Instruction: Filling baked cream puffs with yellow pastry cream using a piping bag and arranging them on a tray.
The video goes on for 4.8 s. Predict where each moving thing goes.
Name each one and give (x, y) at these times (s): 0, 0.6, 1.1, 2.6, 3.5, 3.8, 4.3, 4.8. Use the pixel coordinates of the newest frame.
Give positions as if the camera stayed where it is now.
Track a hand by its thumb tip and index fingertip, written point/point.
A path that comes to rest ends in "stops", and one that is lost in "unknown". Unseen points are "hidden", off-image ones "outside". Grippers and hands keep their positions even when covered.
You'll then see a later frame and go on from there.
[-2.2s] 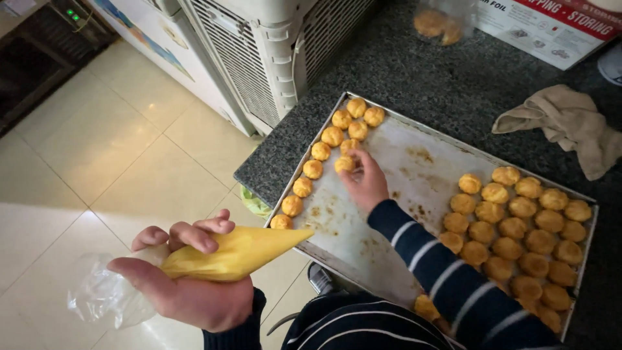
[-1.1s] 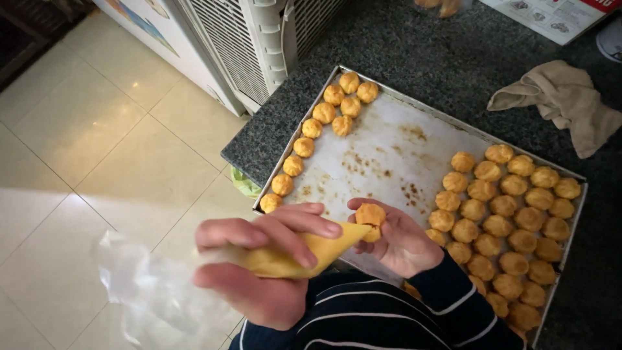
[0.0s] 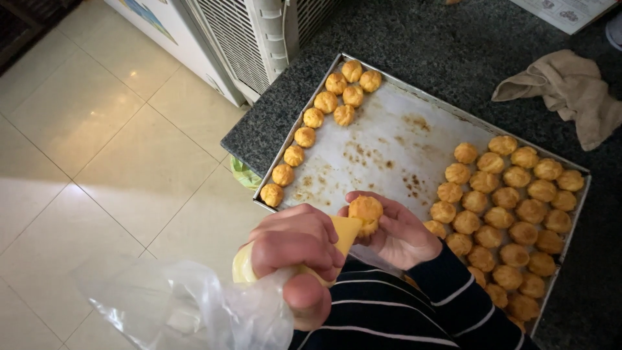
piping bag of yellow cream: (282, 267) (275, 234) (262, 206) (212, 210) (279, 232) (281, 252) (286, 278) (279, 282)
golden cream puff: (365, 212) (379, 201) (485, 135) (477, 138) stops
golden cream puff: (344, 115) (344, 115) (344, 115) (362, 128) (376, 204) (372, 213) (364, 214) (363, 214)
left hand: (299, 293)/(323, 258) (178, 237)/(234, 202) (149, 197)/(203, 175) (92, 220)/(148, 188) (182, 246)/(242, 202) (221, 283)/(270, 233) (322, 306)/(338, 257) (304, 307)/(325, 261)
right hand: (380, 218)/(349, 198) (390, 211)/(367, 183) (474, 142)/(491, 128) (359, 135)/(362, 120) (389, 208)/(362, 184) (384, 213)/(355, 195) (379, 218)/(352, 199) (380, 217)/(351, 198)

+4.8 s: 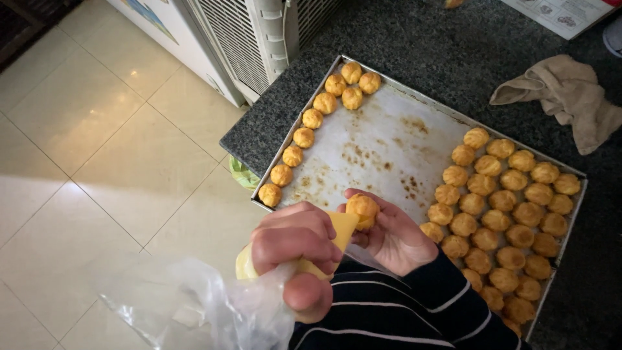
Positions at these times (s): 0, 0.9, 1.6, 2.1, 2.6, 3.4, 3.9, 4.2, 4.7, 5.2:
piping bag of yellow cream: (277, 269) (244, 265) (256, 285) (190, 284) (116, 287) (199, 247) (231, 263) (240, 283) (244, 290) (243, 289)
golden cream puff: (362, 210) (388, 216) (391, 267) stops
golden cream puff: (270, 194) (270, 194) (270, 194) (270, 194) (268, 194) (352, 205) (353, 218) (354, 222) stops
left hand: (301, 292)/(323, 250) (162, 292)/(214, 233) (190, 292)/(233, 248) (83, 344)/(124, 259) outside/(36, 272) (95, 268)/(139, 208) (142, 288)/(188, 229) (188, 320)/(237, 261) (263, 318)/(301, 289) (254, 316)/(285, 268)
right hand: (378, 214)/(349, 194) (390, 229)/(390, 202) (386, 277)/(387, 257) (362, 230)/(363, 210) (279, 207)/(259, 187) (362, 210)/(347, 180) (363, 218)/(337, 195) (364, 222)/(341, 209) (363, 225)/(336, 207) (363, 223)/(336, 206)

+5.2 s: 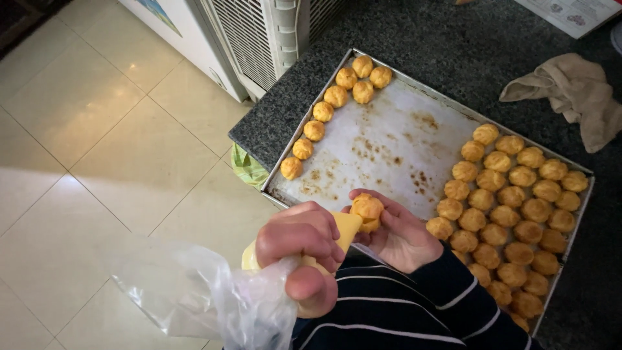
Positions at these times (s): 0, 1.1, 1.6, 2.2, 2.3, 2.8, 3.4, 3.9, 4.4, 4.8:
piping bag of yellow cream: (282, 264) (257, 245) (190, 227) (167, 243) (173, 240) (243, 221) (285, 262) (287, 263) (288, 260) (280, 248)
golden cream puff: (366, 211) (403, 238) hidden hidden hidden hidden hidden hidden hidden hidden
golden cream puff: (291, 168) (291, 168) (291, 168) (291, 165) (305, 165) (368, 195) (373, 213) (369, 214) (371, 212) (387, 195)
left hand: (300, 288)/(320, 246) (200, 256)/(234, 218) (89, 263)/(127, 202) (60, 278)/(102, 224) (67, 273)/(108, 219) (146, 243)/(186, 184) (234, 301)/(275, 231) (302, 291)/(326, 233) (297, 287)/(322, 237) (238, 270)/(273, 208)
right hand: (382, 212)/(352, 195) (407, 243)/(404, 220) (314, 186)/(312, 163) (296, 177)/(286, 156) (309, 179)/(303, 156) (381, 203)/(361, 179) (383, 216)/(353, 197) (384, 214)/(352, 202) (385, 213)/(354, 199) (396, 202)/(375, 184)

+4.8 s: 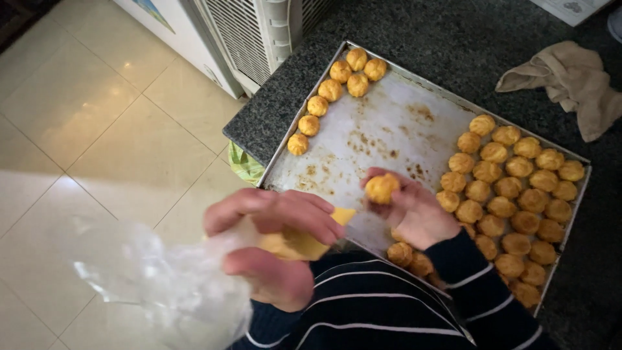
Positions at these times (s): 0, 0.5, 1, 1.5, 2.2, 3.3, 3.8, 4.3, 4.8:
piping bag of yellow cream: (272, 243) (269, 229) (235, 207) (188, 227) (216, 214) (283, 247) (281, 245) (277, 242) (267, 225)
golden cream puff: (382, 188) (418, 205) (418, 198) stops
golden cream puff: (297, 144) (297, 144) (297, 144) (295, 144) (353, 162) (360, 198) (357, 199) (358, 198) (411, 170)
left hand: (229, 266)/(264, 203) (221, 236)/(252, 189) (146, 251)/(169, 180) (85, 267)/(114, 204) (119, 242)/(148, 182) (271, 289)/(296, 223) (315, 261)/(328, 208) (310, 260)/(321, 206) (219, 242)/(240, 184)
right hand: (393, 194)/(372, 177) (407, 214)/(413, 195) (380, 171)/(383, 153) (302, 156)/(288, 134) (357, 173)/(349, 150) (376, 195)/(349, 192) (373, 196)/(345, 190) (374, 197)/(345, 188) (408, 181)/(412, 162)

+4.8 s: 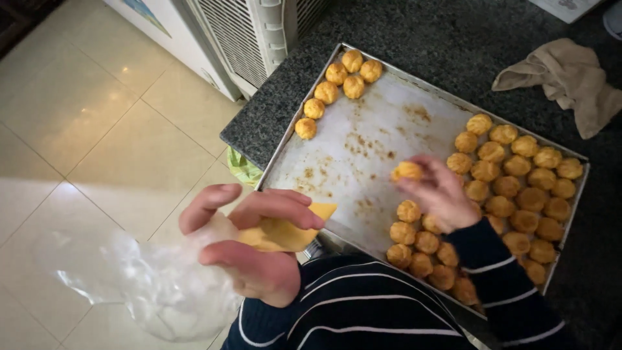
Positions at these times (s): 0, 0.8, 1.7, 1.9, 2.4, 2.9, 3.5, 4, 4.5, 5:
piping bag of yellow cream: (258, 236) (248, 212) (186, 215) (198, 206) (257, 221) (279, 273) (275, 267) (283, 254) (265, 232) (260, 210)
golden cream puff: (407, 172) (422, 193) stops
golden cream puff: (305, 128) (305, 128) (316, 121) (334, 137) (366, 186) (359, 208) (357, 207) (361, 203) (435, 166) (427, 176)
left hand: (207, 257)/(231, 195) (172, 257)/(193, 182) (93, 259)/(112, 184) (104, 247)/(125, 170) (167, 270)/(191, 172) (286, 325)/(324, 254) (304, 298)/(325, 228) (272, 295)/(294, 219) (209, 254)/(230, 198) (181, 230)/(205, 175)
right hand: (405, 184)/(409, 164) (418, 163)/(425, 153) (319, 135)/(320, 122) (343, 152)/(332, 134) (377, 189)/(350, 172) (373, 209)/(346, 197) (371, 209)/(344, 195) (376, 208)/(348, 187) (430, 172)/(438, 155) (419, 161)/(421, 149)

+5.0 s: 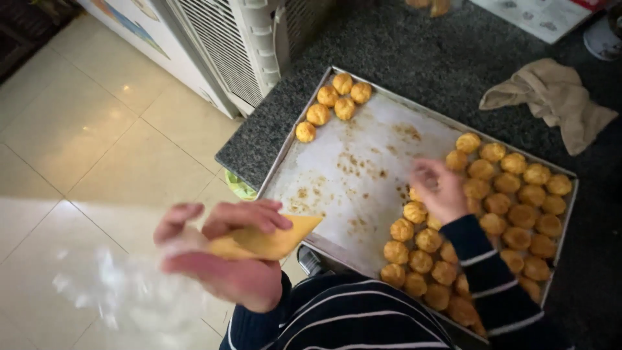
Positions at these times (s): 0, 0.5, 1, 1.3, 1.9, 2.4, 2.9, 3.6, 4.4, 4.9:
piping bag of yellow cream: (245, 243) (224, 214) (153, 196) (159, 191) (216, 204) (262, 230) (287, 271) (280, 279) (269, 297) (268, 291)
golden cream puff: (305, 131) (305, 131) (305, 131) (305, 130) (338, 171) (368, 205) (371, 224) (356, 226) (354, 230) (354, 232)
left hand: (166, 266)/(192, 209) (132, 217)/(144, 181) (72, 182)/(94, 169) (87, 177)/(109, 163) (142, 184)/(170, 164) (181, 215)/(212, 179) (223, 283)/(250, 225) (314, 301)/(316, 259) (304, 322)/(316, 255) (290, 306)/(294, 227)
right hand: (411, 180)/(413, 168) (267, 217)/(256, 190) (307, 147)/(319, 133) (301, 141)/(313, 124) (353, 179)/(334, 156) (381, 206)/(356, 189) (383, 221)/(354, 209) (369, 225)/(339, 212) (369, 231)/(339, 214) (369, 237)/(342, 217)

